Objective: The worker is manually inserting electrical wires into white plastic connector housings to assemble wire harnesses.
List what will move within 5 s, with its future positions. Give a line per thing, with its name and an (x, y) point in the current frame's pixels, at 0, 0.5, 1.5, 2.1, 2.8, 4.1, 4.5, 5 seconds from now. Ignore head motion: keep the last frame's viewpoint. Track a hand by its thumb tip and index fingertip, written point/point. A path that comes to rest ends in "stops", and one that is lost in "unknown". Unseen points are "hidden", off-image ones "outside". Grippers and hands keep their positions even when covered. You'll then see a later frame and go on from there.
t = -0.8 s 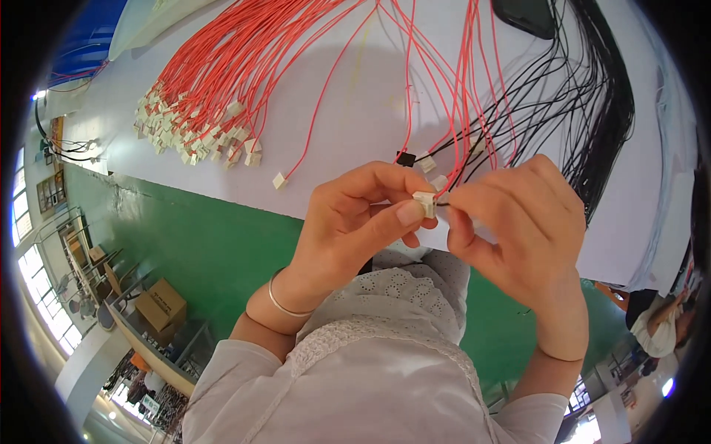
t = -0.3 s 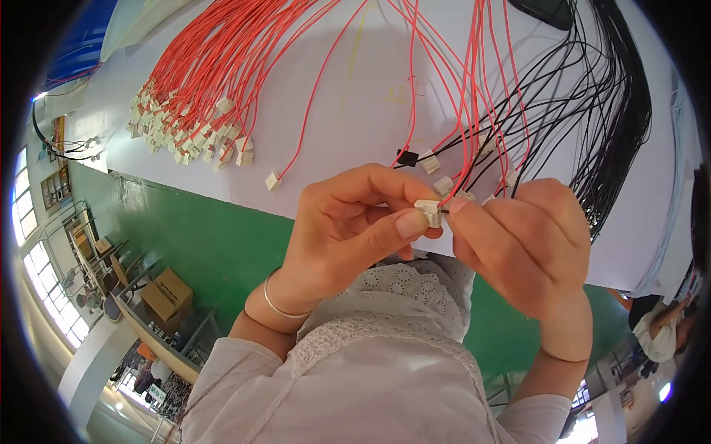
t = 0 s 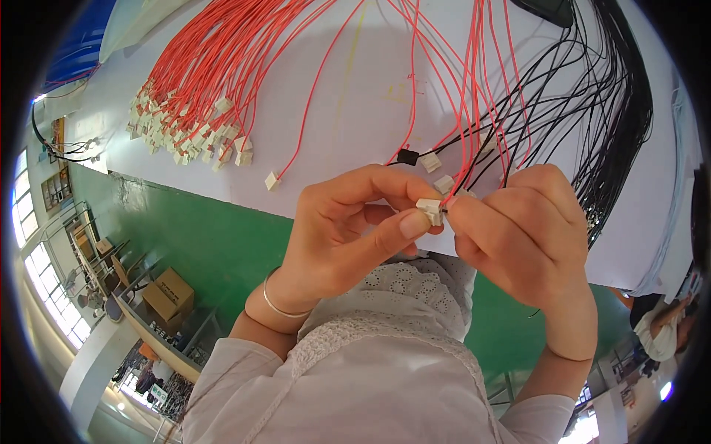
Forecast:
white connector with red wire: (430, 212) (423, 208) (443, 214) (489, 235) stops
white connector with red wire: (272, 180) (272, 180) (279, 183) (425, 222) (484, 207) (491, 211) (487, 207) (486, 213)
thin black wire: (446, 211) (441, 205) (471, 211) (505, 219) (505, 219) hidden hidden hidden
left hand: (418, 219)/(429, 198) (410, 215)/(423, 193) (291, 182)/(273, 167) (421, 216)/(424, 191) (475, 214)/(489, 187) (482, 216)/(487, 195) (478, 214)/(485, 195) (479, 219)/(485, 202)
right hand: (472, 218)/(461, 209) (467, 214)/(465, 201) (510, 211)/(508, 198) (568, 217)/(561, 204) (520, 205)/(523, 192) (516, 208)/(518, 194) (511, 213)/(513, 199) (511, 217)/(512, 207)

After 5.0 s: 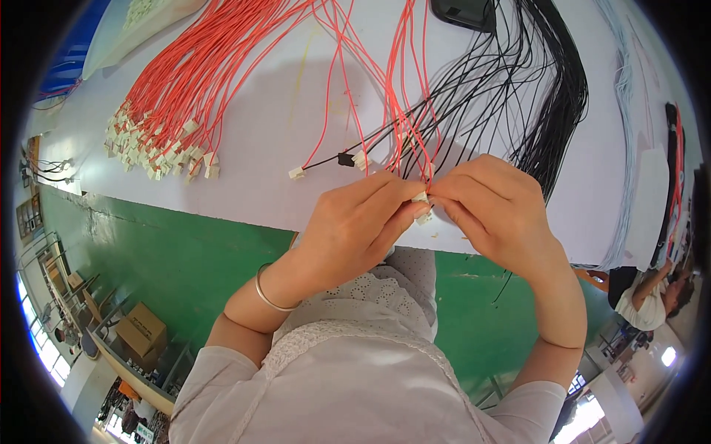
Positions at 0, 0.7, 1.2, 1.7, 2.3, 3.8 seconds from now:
white connector with red wire: (420, 198) (418, 202) (419, 201) (418, 196) (416, 197) (361, 161)
thin black wire: (430, 195) (458, 198) (445, 191) (435, 192) (428, 194) hidden
left hand: (419, 208)/(420, 190) (409, 211)/(411, 196) (413, 211)/(417, 190) (416, 207)/(417, 189) (413, 205)/(416, 189) (363, 167)/(358, 165)
right hand: (447, 201)/(445, 190) (480, 193)/(478, 183) (463, 192)/(460, 184) (457, 192)/(456, 184) (446, 202)/(443, 190) (491, 137)/(486, 124)

